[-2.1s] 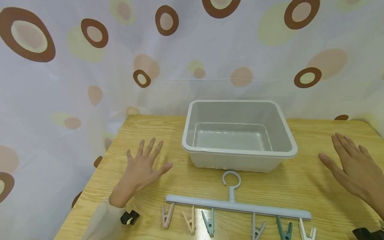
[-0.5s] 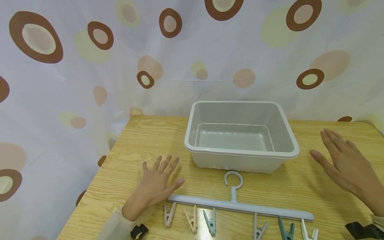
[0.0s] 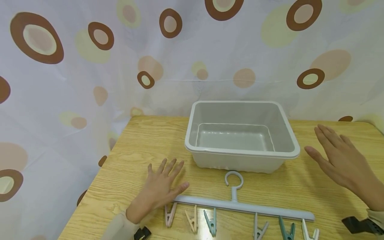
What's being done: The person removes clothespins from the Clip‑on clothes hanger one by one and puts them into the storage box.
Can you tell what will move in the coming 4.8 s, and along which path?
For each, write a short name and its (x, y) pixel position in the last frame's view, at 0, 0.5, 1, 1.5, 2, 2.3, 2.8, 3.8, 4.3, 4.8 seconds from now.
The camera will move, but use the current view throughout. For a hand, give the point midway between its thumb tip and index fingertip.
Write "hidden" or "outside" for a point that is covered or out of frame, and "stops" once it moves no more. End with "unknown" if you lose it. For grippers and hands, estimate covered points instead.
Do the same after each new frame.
white clothespin: (310, 233) (310, 233) (310, 233) (310, 233) (310, 233) (310, 233) (310, 233) (311, 233) (314, 233) (303, 225)
dark teal clothespin: (287, 232) (287, 232) (287, 232) (287, 232) (287, 232) (287, 232) (287, 232) (288, 231) (289, 231) (280, 219)
left hand: (190, 170) (195, 175) (205, 179) (216, 189) (224, 193) (232, 197) (233, 203) (231, 204) (233, 206) (231, 201)
right hand: (312, 138) (306, 135) (299, 132) (290, 130) (284, 129) unknown

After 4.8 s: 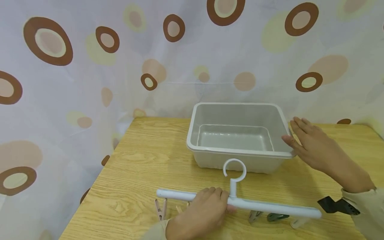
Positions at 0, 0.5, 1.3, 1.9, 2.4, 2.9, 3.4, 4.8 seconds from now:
pale blue clip hanger: (233, 201) (234, 187) (229, 143) (226, 143) (227, 137) (228, 142) (226, 141) (223, 145)
white clothespin: (299, 223) (302, 208) (307, 163) (308, 166) (325, 161) (328, 160) (322, 157) (334, 155)
dark teal clothespin: (277, 217) (279, 204) (280, 160) (276, 162) (274, 157) (277, 156) (275, 152) (273, 160)
left hand: (230, 199) (231, 186) (227, 143) (225, 143) (225, 137) (225, 142) (225, 142) (222, 146)
right hand: (288, 130) (306, 131) (316, 141) (299, 158) (306, 157) (315, 150) (312, 151) (326, 149)

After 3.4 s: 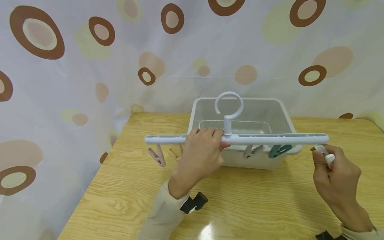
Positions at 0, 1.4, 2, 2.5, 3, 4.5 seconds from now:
pale blue clip hanger: (228, 139) (224, 143) (224, 144) (225, 145) (225, 145) (225, 151)
white clothespin: (326, 155) (339, 152) (335, 147) (321, 140) (308, 138) (286, 115)
dark teal clothespin: (279, 151) (277, 158) (276, 159) (276, 161) (275, 162) (274, 173)
left hand: (227, 140) (223, 144) (223, 145) (223, 146) (223, 145) (224, 154)
right hand: (317, 149) (331, 147) (328, 143) (316, 139) (303, 136) (280, 118)

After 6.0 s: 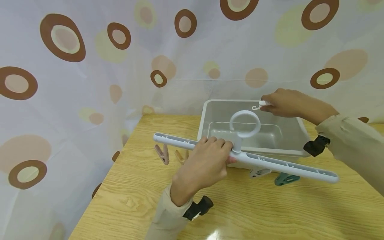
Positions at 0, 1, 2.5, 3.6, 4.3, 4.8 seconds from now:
pale blue clip hanger: (236, 155) (236, 162) (237, 161) (235, 151) (240, 150) (244, 150)
white clothespin: (263, 104) (259, 100) hidden (257, 145) stops
dark teal clothespin: (286, 179) (288, 183) (288, 181) (284, 167) (294, 168) (299, 169)
left hand: (234, 156) (234, 162) (232, 161) (233, 151) (239, 151) (243, 150)
right hand: (264, 111) (260, 107) (263, 108) (307, 117) (332, 137) (335, 168)

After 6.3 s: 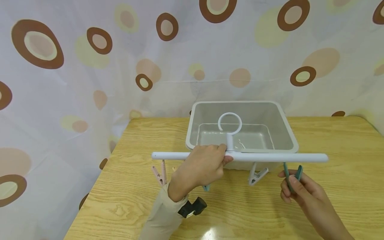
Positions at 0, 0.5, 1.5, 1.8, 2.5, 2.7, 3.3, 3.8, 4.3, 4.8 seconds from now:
pale blue clip hanger: (230, 156) (227, 158) (226, 159) (230, 157) (226, 148) (225, 149) (225, 151) (225, 152) stops
dark teal clothespin: (292, 179) (296, 177) (296, 176) (299, 180) (292, 179) (297, 178) (320, 178) (332, 164) (333, 151) (333, 140)
left hand: (229, 159) (226, 160) (223, 161) (227, 160) (226, 152) (224, 153) (225, 155) stops
right hand: (286, 176) (291, 177) (296, 177) (293, 183) (294, 176) (297, 176) (319, 176) (328, 162) (329, 151) (327, 141)

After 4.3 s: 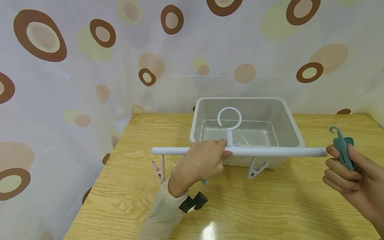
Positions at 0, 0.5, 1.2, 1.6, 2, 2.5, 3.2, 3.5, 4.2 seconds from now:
pale blue clip hanger: (230, 151) (230, 151) (231, 155) (230, 158) (231, 159) (231, 160) (231, 161) stops
dark teal clothespin: (343, 149) (343, 138) (346, 125) (337, 122) (319, 114) (299, 110) (286, 108) (281, 109) (269, 109)
left hand: (229, 154) (229, 155) (230, 158) (229, 159) (230, 160) (231, 161) (231, 162) stops
right hand: (338, 149) (337, 139) (341, 128) (332, 125) (313, 123) (294, 117) (285, 115) (280, 116) (269, 116)

